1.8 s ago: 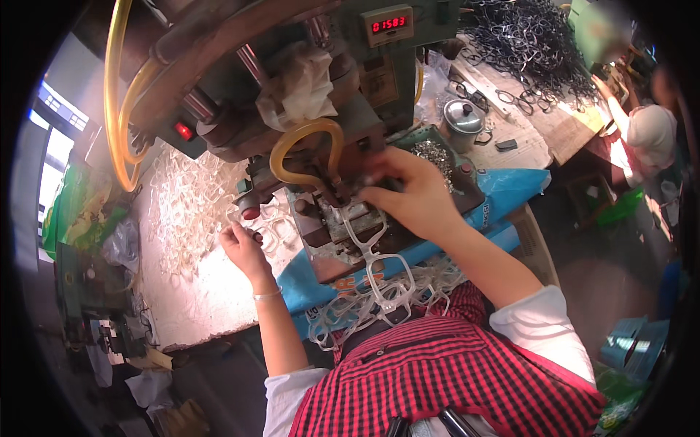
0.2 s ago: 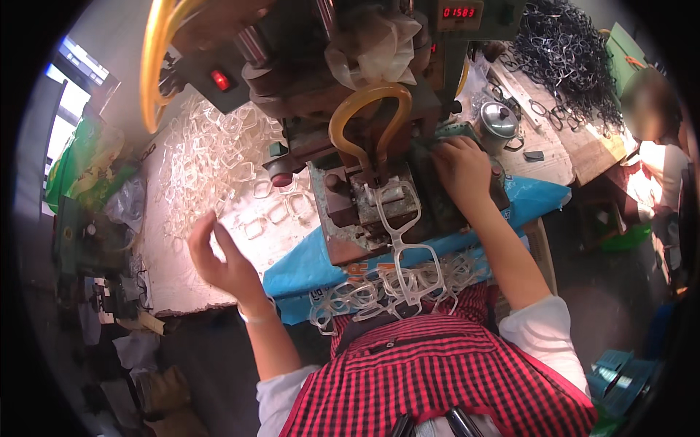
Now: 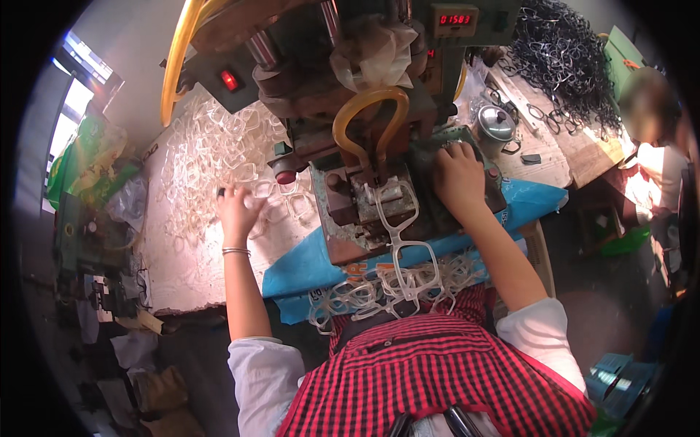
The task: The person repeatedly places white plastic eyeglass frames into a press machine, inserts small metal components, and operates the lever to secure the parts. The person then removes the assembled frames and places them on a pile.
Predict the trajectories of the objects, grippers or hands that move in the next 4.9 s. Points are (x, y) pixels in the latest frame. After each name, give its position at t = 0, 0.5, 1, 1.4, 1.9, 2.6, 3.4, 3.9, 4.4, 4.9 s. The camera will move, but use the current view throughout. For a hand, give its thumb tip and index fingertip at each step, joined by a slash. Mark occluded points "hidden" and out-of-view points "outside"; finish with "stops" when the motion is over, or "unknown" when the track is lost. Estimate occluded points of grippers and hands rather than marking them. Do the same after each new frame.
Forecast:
translucent white eyeglass frame: (252, 194) (249, 212) (264, 201) (309, 208) (406, 233) (399, 238) (399, 238) hidden hidden hidden
translucent white eyeglass frame: hidden hidden hidden hidden hidden hidden (256, 210) (340, 245) (278, 150) (344, 243)
left hand: (260, 199)/(246, 194) (249, 219)/(249, 225) (252, 210)/(246, 198) (289, 217)/(283, 203) (395, 245)/(403, 248) (277, 180)/(273, 169) (261, 221)/(259, 218) (323, 249)/(342, 243) (280, 166)/(273, 137) (347, 251)/(350, 233)
right hand: (441, 164)/(441, 158) (443, 164)/(440, 154) (391, 181)/(395, 147) (409, 190)/(406, 156) (465, 148)/(465, 145) (446, 152)/(447, 147) (395, 182)/(402, 146) (379, 192)/(388, 142) (450, 168)/(452, 163) (460, 162)/(459, 157)

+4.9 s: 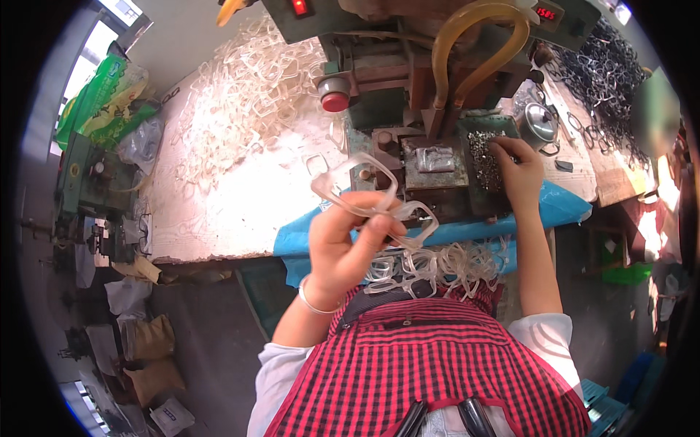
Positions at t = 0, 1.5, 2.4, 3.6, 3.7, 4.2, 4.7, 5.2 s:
translucent white eyeglass frame: (383, 208) (317, 103) (442, 212) (442, 212) (442, 212) hidden hidden hidden
translucent white eyeglass frame: (323, 178) (323, 178) (323, 178) (323, 178) (307, 165) (305, 169) (366, 122) (353, 90)
left hand: (382, 217)/(388, 198) (308, 102)/(307, 77) (324, 222)/(310, 234) (321, 167)/(308, 164) (322, 172)/(310, 173) (305, 189)/(309, 183) (281, 164)/(281, 126) (295, 118)/(289, 99)
right hand: (496, 147)/(495, 142) (422, 157)/(446, 106) (500, 152)/(503, 146) (462, 147)/(457, 135) (442, 144)/(443, 121) (426, 150)/(440, 106) (436, 154)/(439, 142) (431, 155)/(444, 119)

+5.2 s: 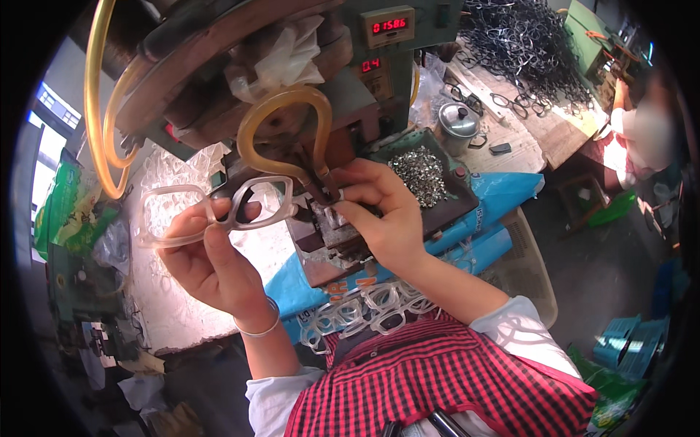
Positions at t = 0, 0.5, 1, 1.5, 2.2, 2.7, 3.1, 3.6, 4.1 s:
translucent white eyeglass frame: (222, 210) (362, 259) (360, 262) (360, 262) (360, 262) hidden hidden hidden hidden
translucent white eyeglass frame: hidden hidden hidden hidden hidden hidden hidden (224, 259) (369, 256)
left hand: (204, 231)/(195, 217) (369, 263)/(370, 267) (232, 241)/(214, 234) (235, 217)/(212, 217) (232, 276)/(232, 280) (421, 221)/(419, 190) (205, 259)/(212, 245) (231, 254)/(224, 242) (366, 263)/(367, 259)
right hand: (342, 208)/(346, 170) (454, 200)/(454, 181) (429, 165)/(428, 161) (429, 172)/(425, 163) (347, 202)/(348, 157) (409, 172)/(387, 163) (417, 174)/(417, 159) (427, 175)/(430, 172) (419, 176)/(419, 174)

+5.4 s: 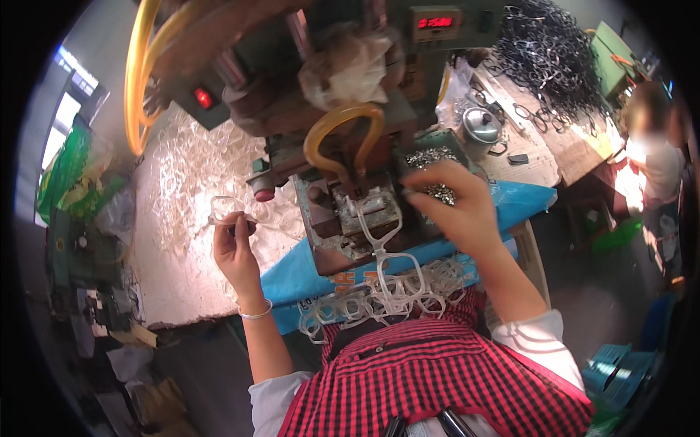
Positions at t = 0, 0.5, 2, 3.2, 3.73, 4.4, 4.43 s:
translucent white eyeglass frame: (238, 215) (238, 226) (432, 247) stops
translucent white eyeglass frame: hidden hidden hidden (332, 249) (389, 248) stops
left hand: (240, 220)/(243, 217) (207, 246)/(211, 227) (264, 222)/(264, 216) (346, 259)/(336, 258) (358, 275)/(359, 270) (226, 171)/(227, 138) (228, 184)/(231, 153)
right hand: (415, 200)/(412, 181) (363, 197)/(368, 152) (475, 194)/(475, 188) (410, 190)/(405, 166) (438, 166)/(437, 160) (493, 201)/(495, 196) (493, 203)/(495, 197)

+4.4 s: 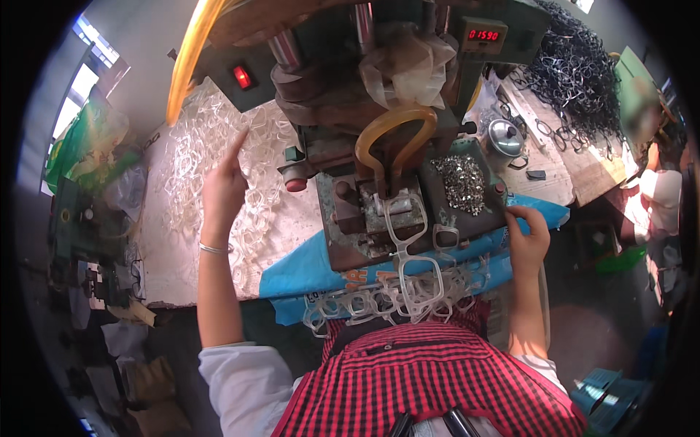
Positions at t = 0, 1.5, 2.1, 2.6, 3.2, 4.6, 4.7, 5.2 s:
translucent white eyeglass frame: hidden hidden hidden hidden (284, 220) (399, 253) stops
left hand: (244, 172)/(250, 141) (400, 261)/(409, 258) (247, 238)/(232, 229) (267, 195)/(261, 186) (274, 218)/(285, 215) (232, 259)/(222, 247) (230, 271)/(217, 264) (203, 197)/(199, 191)
right hand: (508, 213)/(510, 208) (460, 182)/(464, 176) (475, 193)/(476, 185) (493, 204)/(494, 198) (392, 187)/(401, 153) (480, 187)/(479, 182) (479, 188)/(478, 182) (475, 192)/(477, 186)

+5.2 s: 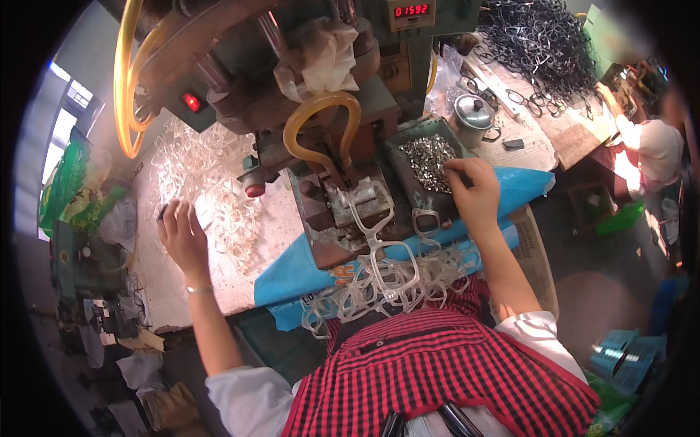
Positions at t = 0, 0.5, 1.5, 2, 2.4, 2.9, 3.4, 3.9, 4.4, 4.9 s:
translucent white eyeglass frame: hidden (244, 216) (376, 239) (375, 239) (375, 239) (375, 239) hidden hidden hidden hidden
translucent white eyeglass frame: hidden hidden hidden hidden hidden (261, 216) (230, 186) (379, 233) (368, 243) (368, 243)
left hand: (190, 211)/(185, 206) (232, 209)/(235, 207) (370, 245)/(376, 253) (235, 226)/(232, 220) (275, 156)/(273, 144) (258, 209)/(257, 203) (215, 201)/(203, 185) (378, 245)/(377, 252) (300, 244)/(300, 242) (281, 157)/(278, 162)
right hand: (453, 172)/(454, 167) (367, 180)/(367, 143) (425, 163)/(427, 156) (457, 161)/(455, 154) (431, 148)/(432, 140) (409, 161)/(408, 151) (349, 192)/(354, 146) (436, 172)/(436, 161) (442, 145)/(442, 140) (453, 156)/(451, 150)

